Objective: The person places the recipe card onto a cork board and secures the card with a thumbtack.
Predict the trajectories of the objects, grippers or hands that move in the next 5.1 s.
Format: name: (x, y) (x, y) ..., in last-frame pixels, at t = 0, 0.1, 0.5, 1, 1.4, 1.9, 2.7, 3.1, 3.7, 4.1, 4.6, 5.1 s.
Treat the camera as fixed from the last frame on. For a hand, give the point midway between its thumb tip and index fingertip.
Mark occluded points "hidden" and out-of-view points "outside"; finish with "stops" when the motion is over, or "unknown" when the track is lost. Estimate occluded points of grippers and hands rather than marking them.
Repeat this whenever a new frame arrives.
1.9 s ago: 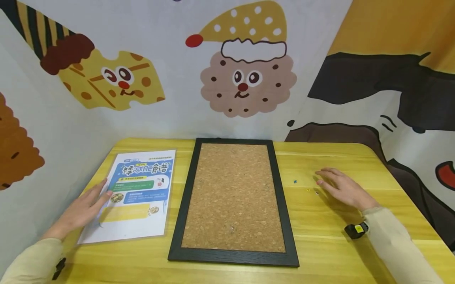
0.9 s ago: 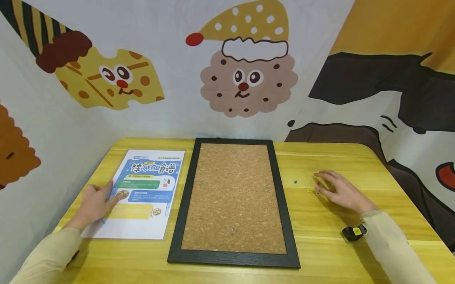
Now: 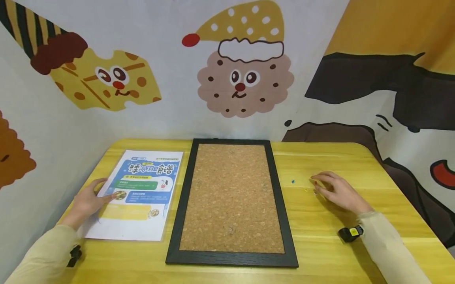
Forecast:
laminated recipe card: (139, 192) (139, 190) (138, 188) (133, 183) (125, 177) (126, 174) (147, 176) (160, 174) (181, 180) (196, 182) (208, 186) (219, 193)
red thumbtack: (315, 182) (314, 183) (312, 183) (311, 183) (311, 182) (305, 177) (289, 164) (285, 164) (287, 164) (285, 163) (271, 158) (264, 157)
left hand: (108, 187) (107, 184) (105, 176) (102, 166) (93, 159) (94, 159) (115, 160) (126, 163) (148, 170) (165, 171) (177, 175) (189, 180)
right hand: (315, 184) (316, 185) (315, 185) (313, 185) (312, 183) (308, 178) (290, 165) (287, 165) (289, 165) (285, 164) (273, 160) (265, 158)

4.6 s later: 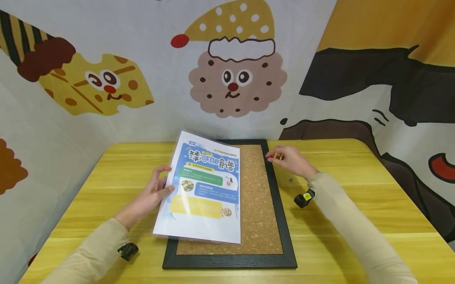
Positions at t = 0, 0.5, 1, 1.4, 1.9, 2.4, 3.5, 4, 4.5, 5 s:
laminated recipe card: (203, 189) (215, 195) (224, 197) (227, 196) stops
red thumbtack: (267, 158) (260, 156) (258, 157) (253, 159) (245, 160) (243, 160) (231, 159) (227, 156) stops
left hand: (172, 178) (185, 183) (196, 190) (199, 192) stops
right hand: (269, 159) (261, 158) (259, 160) (253, 163) (245, 164) (242, 164) (231, 163) (226, 159) (224, 158) (223, 156)

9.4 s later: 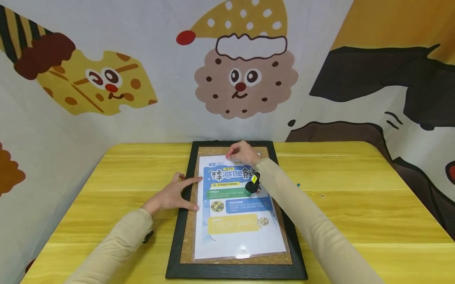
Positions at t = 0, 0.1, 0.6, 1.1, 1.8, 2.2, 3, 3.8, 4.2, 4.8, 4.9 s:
right hand: (228, 158) (228, 158) (227, 158) (228, 158) (228, 158) (228, 158) (227, 160) (252, 161) (270, 162) (290, 175) (292, 177)

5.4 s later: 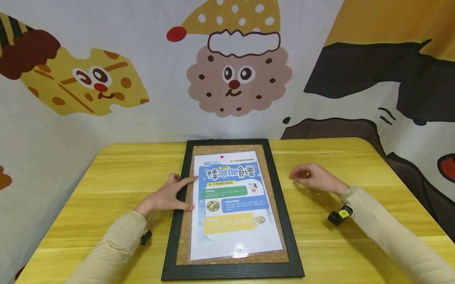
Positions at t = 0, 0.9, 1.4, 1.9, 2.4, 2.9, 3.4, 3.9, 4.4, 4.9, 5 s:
blue thumbtack: (294, 182) (293, 183) (288, 181) (284, 177) (272, 172) (258, 172) (247, 174) (238, 178) (229, 181) (219, 184) (216, 185)
right hand: (295, 180) (293, 185) (288, 183) (284, 178) (273, 173) (258, 174) (248, 176) (239, 179) (230, 182) (219, 186) (216, 187)

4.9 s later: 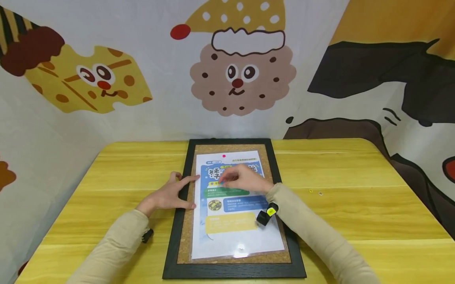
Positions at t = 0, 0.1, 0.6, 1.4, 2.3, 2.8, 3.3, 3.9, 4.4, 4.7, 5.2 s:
blue thumbtack: (221, 183) (218, 184) (207, 186) (197, 193) stops
right hand: (221, 185) (218, 186) (207, 188) (196, 194) stops

